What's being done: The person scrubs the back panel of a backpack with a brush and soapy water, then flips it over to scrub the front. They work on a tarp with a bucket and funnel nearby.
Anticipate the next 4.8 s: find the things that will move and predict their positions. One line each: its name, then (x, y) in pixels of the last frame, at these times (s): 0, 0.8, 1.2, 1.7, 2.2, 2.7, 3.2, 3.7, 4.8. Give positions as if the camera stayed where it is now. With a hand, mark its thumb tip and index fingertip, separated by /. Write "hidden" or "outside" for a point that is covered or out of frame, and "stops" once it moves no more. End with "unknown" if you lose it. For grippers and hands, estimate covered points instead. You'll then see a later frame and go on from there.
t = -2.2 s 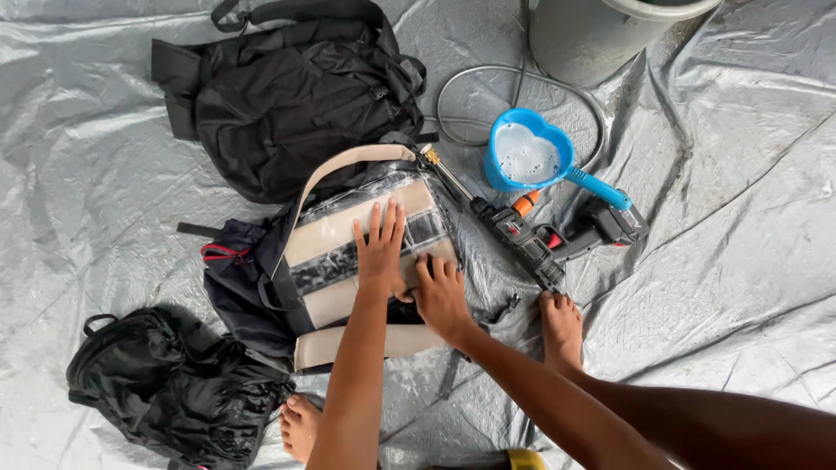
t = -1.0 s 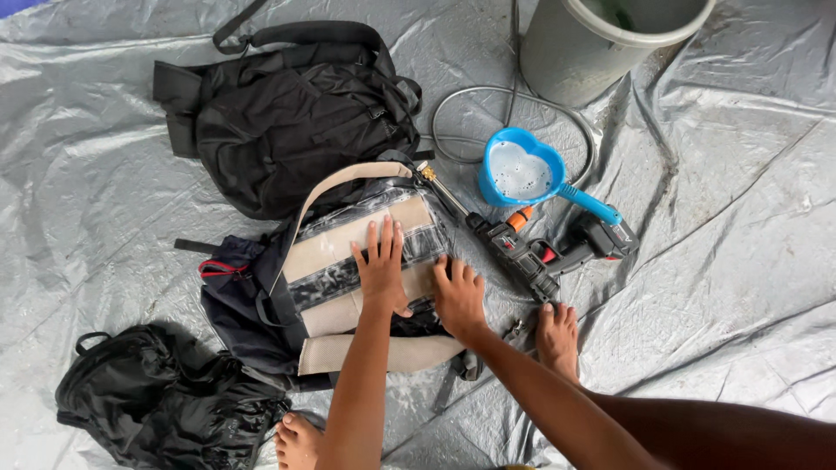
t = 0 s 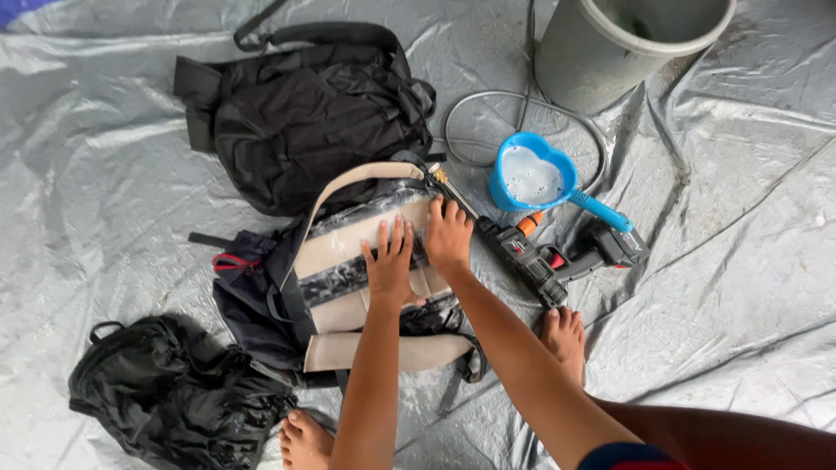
small brown scrub brush: (445, 211) (441, 236) (423, 211) (450, 267) (459, 264) (446, 207) (447, 209) (447, 259) (428, 278)
left hand: (419, 302)/(410, 224) (417, 303)/(410, 225) (418, 302)/(405, 221) (422, 299)/(408, 221) (420, 299)/(408, 221) (425, 301)/(410, 222) (422, 300)/(409, 221) (420, 300)/(408, 221) (404, 295)/(390, 226)
right hand: (428, 215)/(439, 196) (424, 245)/(433, 222) (406, 219)/(415, 196) (435, 271)/(442, 252) (446, 268)/(453, 250) (431, 212)/(443, 194) (432, 211)/(442, 195) (434, 263)/(440, 245) (416, 287)/(416, 267)

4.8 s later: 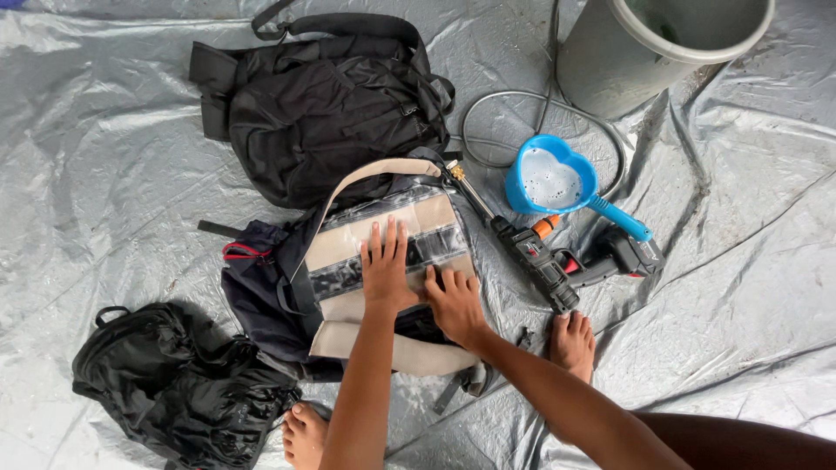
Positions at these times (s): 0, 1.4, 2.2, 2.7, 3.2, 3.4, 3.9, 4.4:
small brown scrub brush: (440, 279) (436, 276) (432, 236) (428, 257) (447, 213) (461, 264) (449, 225) (448, 236)
left hand: (414, 295)/(403, 224) (407, 281)/(401, 220) (429, 296)/(403, 220) (418, 291)/(402, 220) (432, 296)/(403, 221) (432, 298)/(403, 220) (432, 299)/(403, 222) (375, 250)/(355, 208)
right hand: (427, 289)/(429, 268) (429, 284)/(427, 267) (420, 241)/(424, 222) (430, 265)/(421, 245) (434, 218)/(441, 202) (447, 266)/(455, 250) (436, 229)/(444, 213) (436, 244)/(447, 225)

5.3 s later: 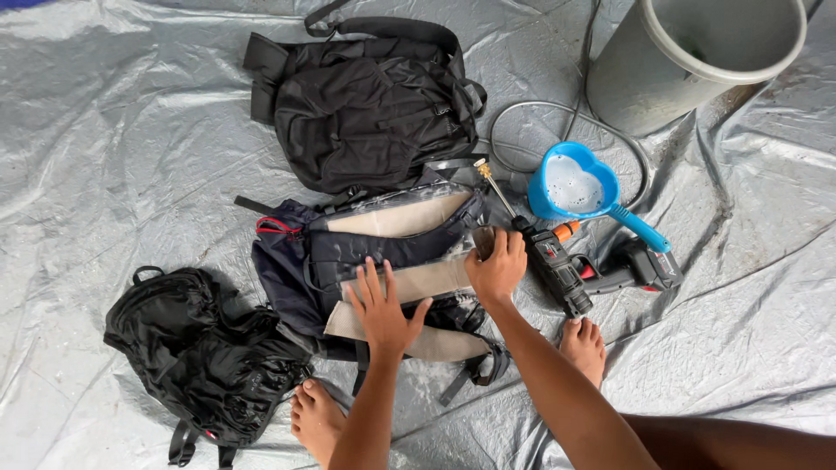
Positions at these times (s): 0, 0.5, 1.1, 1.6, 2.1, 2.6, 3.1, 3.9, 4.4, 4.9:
navy backpack with beige padding: (372, 272) (372, 273) (381, 244) (387, 248) (396, 249) (404, 250) (390, 251) (392, 241) (403, 256) (403, 263)
small brown scrub brush: (485, 243) (432, 219) (450, 261) (434, 219) (441, 244) (465, 240) (446, 233) (459, 235) (455, 218) (480, 213)
left hand: (433, 298)/(389, 263) (416, 333)/(440, 287) (363, 275)/(418, 250) (418, 287)/(376, 236) (424, 305)/(391, 235) (447, 252)/(416, 238) (435, 219)/(408, 228) (377, 223)/(363, 201) (393, 265)/(367, 235) (343, 264)/(341, 264)
right hand: (480, 254)/(494, 230) (432, 247)/(414, 195) (441, 286)/(456, 249) (421, 230)/(432, 194) (426, 249)/(443, 215) (445, 253)/(474, 243) (425, 260)/(419, 233) (445, 212)/(439, 216) (430, 238)/(454, 206) (451, 243)/(477, 205)

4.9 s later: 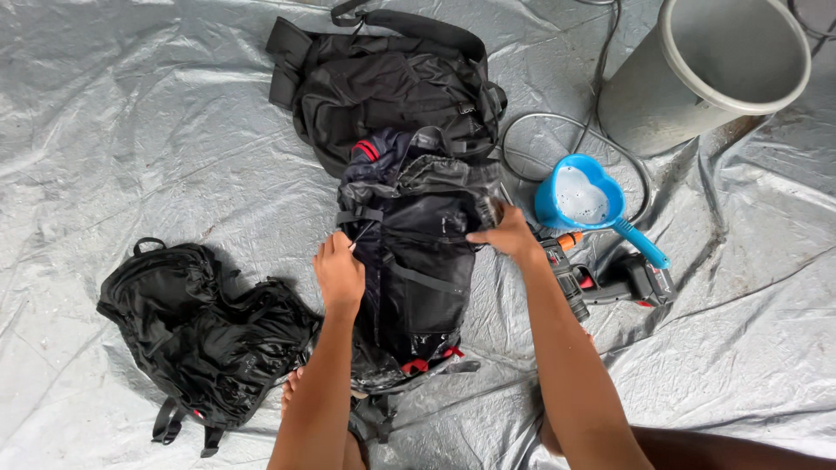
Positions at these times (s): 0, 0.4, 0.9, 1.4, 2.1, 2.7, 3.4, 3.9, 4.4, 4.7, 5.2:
small brown scrub brush: (491, 213) (471, 243) (467, 224) (453, 258) (475, 245) (472, 256) (476, 252) (468, 270) (448, 295) (458, 280) (445, 285)
left hand: (350, 250)/(349, 250) (403, 280)/(389, 238) (426, 289)/(399, 226) (437, 301)/(404, 246) (407, 266)/(391, 268) (395, 280)/(354, 263) (461, 332)/(439, 325) (388, 312)/(384, 301) (387, 298)/(387, 299) (392, 298)/(394, 296) (401, 295)/(408, 298)
right hand: (460, 239)/(487, 205) (443, 243)/(479, 235) (464, 238)/(478, 208) (441, 270)/(452, 236) (469, 255)/(486, 229) (451, 251)/(485, 255) (460, 275)/(478, 249) (464, 302)/(467, 269) (445, 298)/(456, 280) (448, 296)/(465, 270) (429, 289)/(452, 277)

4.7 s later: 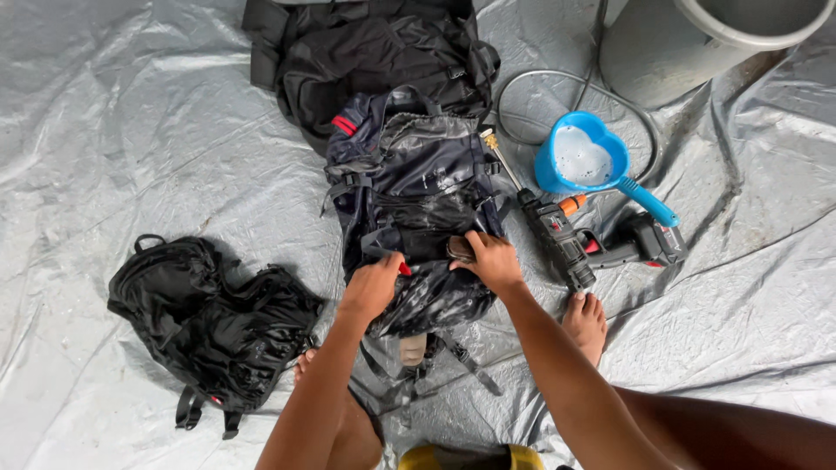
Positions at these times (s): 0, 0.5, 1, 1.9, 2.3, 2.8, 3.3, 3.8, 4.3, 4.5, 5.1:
small brown scrub brush: (461, 248) (447, 254) (458, 233) (585, 145) (574, 149) (577, 126) (413, 299) (409, 294) (407, 278) (396, 309) (441, 295)
left hand: (395, 271)/(396, 268) (402, 266)/(409, 269) (436, 283)/(418, 271) (551, 187)/(568, 145) (569, 191)/(582, 148) (497, 201)/(506, 183) (400, 326)/(410, 253) (390, 291)/(407, 260) (384, 283)/(408, 255) (382, 284)/(409, 267) (387, 278)/(410, 267)
right hand: (451, 265)/(467, 237) (432, 259)/(453, 245) (445, 240)/(465, 224) (580, 157)/(599, 138) (574, 163)/(581, 139) (572, 138)/(593, 116) (414, 308)/(401, 295) (414, 313)/(398, 295) (405, 296)/(397, 274) (393, 328)/(382, 308) (434, 314)/(420, 299)

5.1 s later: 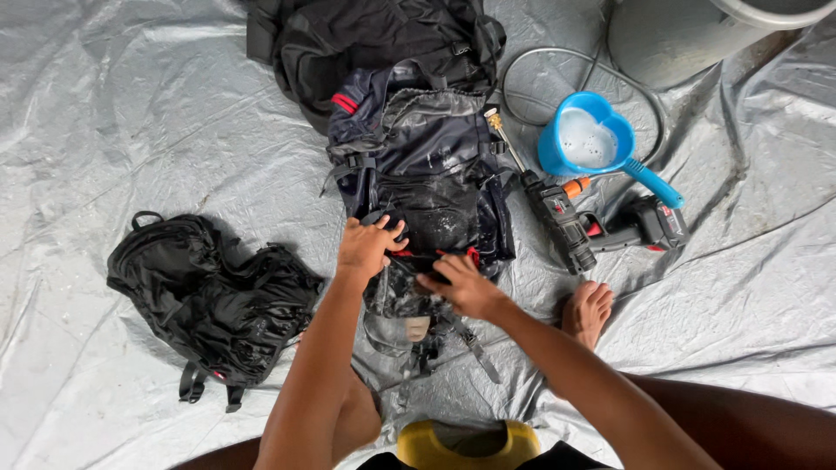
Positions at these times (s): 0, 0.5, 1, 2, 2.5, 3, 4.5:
navy backpack with beige padding: (421, 198) (422, 195) (422, 198) (425, 196) (424, 201) (419, 184) (414, 152)
small brown scrub brush: (438, 275) (395, 273) (403, 267) (463, 289) (471, 280) (437, 269) (462, 214)
left hand: (383, 258)/(407, 247) (380, 258)/(409, 242) (382, 258)/(407, 245) (392, 259)/(411, 242) (432, 271)/(436, 255) (426, 232)/(427, 231) (430, 257)/(430, 215)
right hand: (431, 294)/(417, 279) (384, 291)/(376, 278) (394, 282)/(386, 268) (461, 303)/(447, 291) (470, 291)/(454, 278) (430, 281)/(420, 264) (453, 221)/(445, 206)

